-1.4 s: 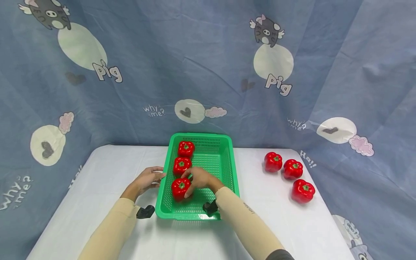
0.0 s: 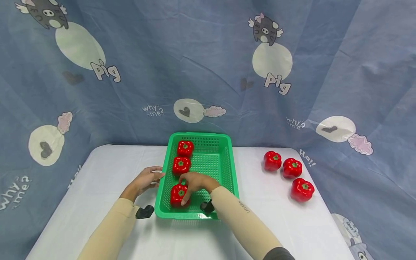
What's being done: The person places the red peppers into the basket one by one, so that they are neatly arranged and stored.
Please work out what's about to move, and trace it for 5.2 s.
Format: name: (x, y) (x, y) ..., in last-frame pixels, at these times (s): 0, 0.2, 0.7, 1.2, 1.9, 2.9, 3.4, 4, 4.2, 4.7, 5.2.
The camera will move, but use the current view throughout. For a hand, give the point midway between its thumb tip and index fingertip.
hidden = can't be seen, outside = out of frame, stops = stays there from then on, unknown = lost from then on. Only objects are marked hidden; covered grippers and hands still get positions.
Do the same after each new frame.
right hand: (174, 192) (177, 191) (188, 180) (205, 173) (221, 165) (261, 163) (282, 166) (294, 174) (294, 177) (292, 183) (291, 186)

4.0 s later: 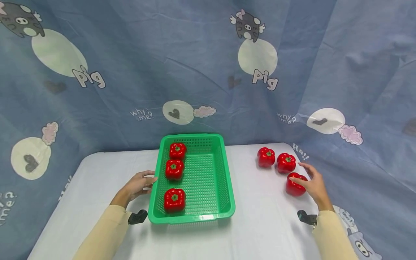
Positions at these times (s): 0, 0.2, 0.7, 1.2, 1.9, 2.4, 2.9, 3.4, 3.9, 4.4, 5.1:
red bell pepper: (296, 184) (296, 184) (295, 184) (294, 185) (284, 182) (271, 178) (260, 172) (251, 167) (246, 162) (243, 155) (234, 146)
right hand: (288, 169) (288, 172) (286, 178) (285, 181) (277, 180) (265, 174) (253, 169) (245, 165) (240, 159) (238, 152) (229, 142)

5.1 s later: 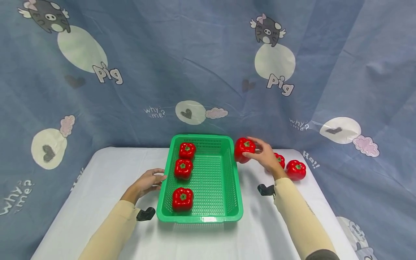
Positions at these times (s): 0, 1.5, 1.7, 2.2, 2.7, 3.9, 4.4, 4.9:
red bell pepper: (245, 149) (216, 148) (213, 149) (209, 152) stops
right hand: (239, 145) (211, 145) (208, 146) (204, 150) (203, 151) (206, 146) (220, 147) (238, 149)

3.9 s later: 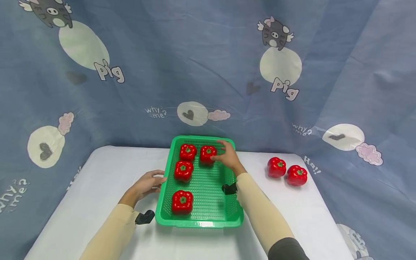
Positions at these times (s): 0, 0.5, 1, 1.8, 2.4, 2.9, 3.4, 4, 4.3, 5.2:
red bell pepper: (296, 176) (296, 176) (296, 176) (296, 176) (296, 176) (296, 176) (296, 176) (298, 177) (297, 180) (289, 185)
right hand: (207, 148) (222, 150) (240, 152) (268, 156) (286, 160) (294, 166) (289, 169) (291, 174) (292, 176) (283, 181)

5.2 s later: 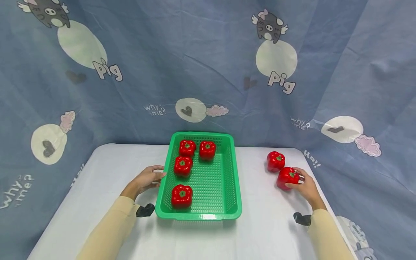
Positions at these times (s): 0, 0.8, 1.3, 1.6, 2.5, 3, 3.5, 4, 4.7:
red bell pepper: (288, 178) (276, 176) (268, 169) (263, 166) (245, 159) (234, 159) (227, 160) (220, 162) (213, 164)
right hand: (282, 175) (271, 171) (263, 165) (258, 164) (240, 156) (229, 156) (221, 157) (213, 158) (208, 160)

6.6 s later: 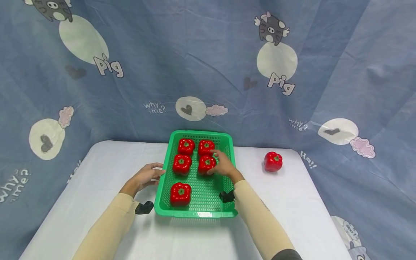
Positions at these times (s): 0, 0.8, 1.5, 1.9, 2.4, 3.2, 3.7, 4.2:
red bell pepper: (273, 162) (273, 162) (273, 162) (273, 162) (273, 161) (270, 163) (268, 165) (265, 167)
right hand: (203, 161) (225, 151) (257, 150) (265, 152) (266, 157) (264, 159) (263, 161) (259, 164)

